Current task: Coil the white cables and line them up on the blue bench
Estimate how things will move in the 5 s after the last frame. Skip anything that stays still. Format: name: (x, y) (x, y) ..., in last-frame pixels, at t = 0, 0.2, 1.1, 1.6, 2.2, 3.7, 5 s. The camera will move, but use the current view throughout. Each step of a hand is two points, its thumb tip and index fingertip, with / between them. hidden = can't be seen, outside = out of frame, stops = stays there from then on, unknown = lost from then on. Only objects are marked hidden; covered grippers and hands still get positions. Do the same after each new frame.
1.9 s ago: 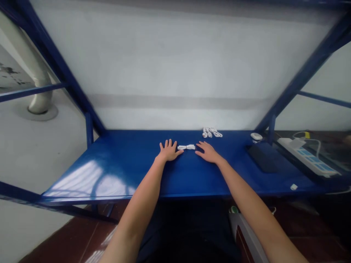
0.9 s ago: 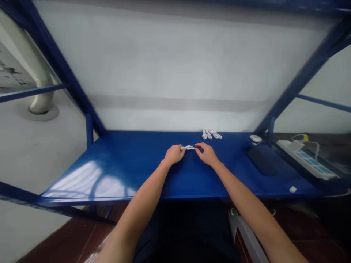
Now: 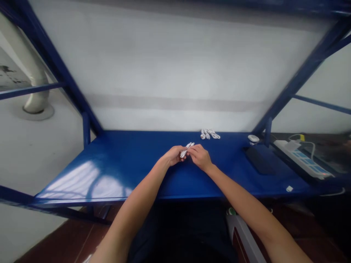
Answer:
coiled white cable: (187, 150) (187, 150) (189, 151) (186, 146) (186, 146) (187, 148) (172, 143)
left hand: (188, 149)/(188, 151) (187, 149)/(184, 150) (191, 152)/(188, 148) (188, 146)/(187, 141) (188, 148)/(187, 141) (188, 147)/(189, 145) (170, 150)/(169, 146)
right hand: (189, 151)/(185, 153) (189, 151)/(186, 152) (189, 155)/(190, 156) (190, 151)/(189, 149) (188, 152)/(188, 155) (190, 151)/(191, 152) (222, 148)/(221, 149)

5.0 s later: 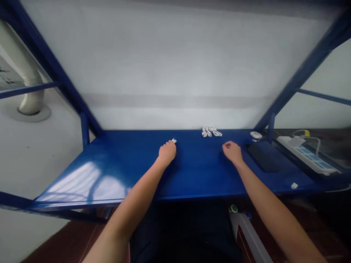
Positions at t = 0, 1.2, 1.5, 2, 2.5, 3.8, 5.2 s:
coiled white cable: (173, 141) (155, 131) (154, 135) stops
coiled white cable: (204, 132) (198, 137) (183, 138) (184, 147) (186, 148) (185, 149) (183, 144)
left hand: (172, 148)/(171, 145) (159, 137)/(160, 130) (183, 136)/(186, 140) (186, 147)/(185, 146) (187, 148)/(185, 150) (188, 146)/(187, 150) (185, 145)/(184, 145)
right hand: (224, 145)/(223, 146) (199, 139)/(199, 139) (189, 140)/(189, 139) (185, 147)/(185, 148) (185, 145)/(187, 149) (187, 147)/(187, 148) (187, 144)/(187, 145)

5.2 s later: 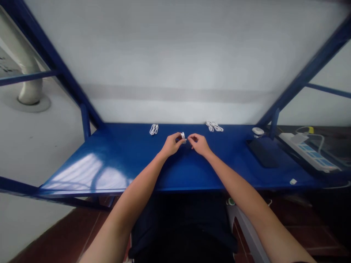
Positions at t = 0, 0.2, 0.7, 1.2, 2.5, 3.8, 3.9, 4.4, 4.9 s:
coiled white cable: (183, 137) (183, 138) (185, 138) (188, 140) (189, 146) (186, 141) (182, 138) (165, 129) (163, 127)
left hand: (185, 139)/(184, 139) (185, 140)/(185, 139) (186, 139)/(186, 140) (189, 143)/(188, 144) (191, 148)/(190, 149) (186, 146)/(186, 142) (179, 143)/(179, 138) (170, 137)/(167, 129) (169, 133)/(168, 128)
right hand: (187, 139)/(187, 139) (187, 139)/(188, 140) (188, 139)/(189, 141) (190, 142)/(191, 143) (191, 146)/(191, 147) (205, 132)/(204, 134) (220, 133)/(219, 135) (240, 148)/(240, 150) (236, 145)/(237, 146)

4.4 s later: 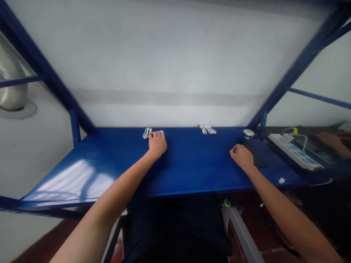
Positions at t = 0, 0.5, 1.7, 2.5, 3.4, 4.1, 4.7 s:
coiled white cable: (203, 129) (203, 129) (177, 139) stops
left hand: (164, 140)/(161, 133) (163, 136)/(163, 132) (179, 139)/(180, 141) (181, 143)/(181, 145) (182, 141)/(181, 146) stops
right hand: (232, 150)/(233, 152) (229, 147)/(230, 147) (180, 145)/(181, 146) (183, 143)/(183, 143) (184, 142)/(181, 144) (185, 142)/(183, 143) (182, 140)/(183, 142)

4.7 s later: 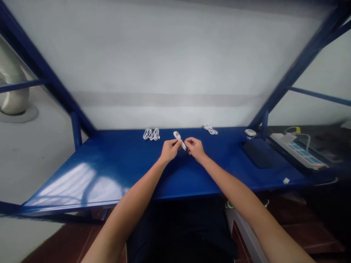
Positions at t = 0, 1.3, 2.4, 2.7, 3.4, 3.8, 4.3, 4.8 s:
coiled white cable: (180, 141) (184, 143) (189, 142) (173, 137) (168, 132) (165, 130) (165, 134) (165, 134)
coiled white cable: (210, 130) (210, 130) (210, 130) (210, 130) (210, 130) (210, 129) (182, 137) (186, 143)
left hand: (183, 141)/(184, 146) (185, 145)/(181, 151) (186, 143)/(186, 150) (171, 142)/(171, 144) (172, 138)/(173, 133) (175, 138)/(177, 132) (184, 137)/(186, 141) (187, 141)/(188, 146)
right hand: (184, 141)/(185, 143) (186, 145)/(185, 147) (200, 144)/(199, 146) (227, 143)/(225, 144) (220, 134)/(219, 133) (210, 134)/(211, 132) (186, 139)/(187, 141) (190, 143)/(187, 139)

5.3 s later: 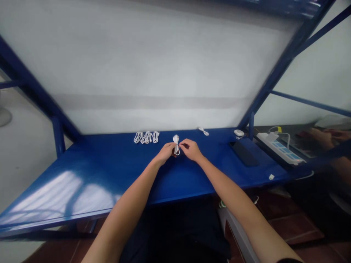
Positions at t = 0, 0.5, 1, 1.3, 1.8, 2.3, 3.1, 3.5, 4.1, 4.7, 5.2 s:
coiled white cable: (176, 145) (175, 143) (176, 143) (178, 142) (179, 143) (182, 145) (179, 146) (170, 138) (168, 136) (165, 134) (165, 134)
coiled white cable: (204, 131) (204, 131) (204, 131) (204, 131) (204, 131) (204, 131) (204, 131) (204, 131) (204, 132) (185, 138) (179, 143)
left hand: (178, 143)/(177, 149) (175, 143)/(176, 148) (178, 142)/(177, 149) (177, 145)/(176, 150) (177, 145)/(176, 151) (181, 146)/(179, 152) (178, 148)/(177, 152) (167, 144)/(166, 143) (172, 142)/(174, 137) (179, 140)/(180, 139) (181, 146)/(179, 149)
right hand: (180, 144)/(179, 147) (177, 146)/(178, 146) (180, 145)/(178, 146) (181, 145)/(179, 146) (180, 146)/(180, 149) (182, 150)/(182, 150) (185, 140)/(183, 143) (226, 139)/(225, 140) (208, 133)/(208, 132) (187, 140)/(187, 139) (181, 145)/(181, 146)

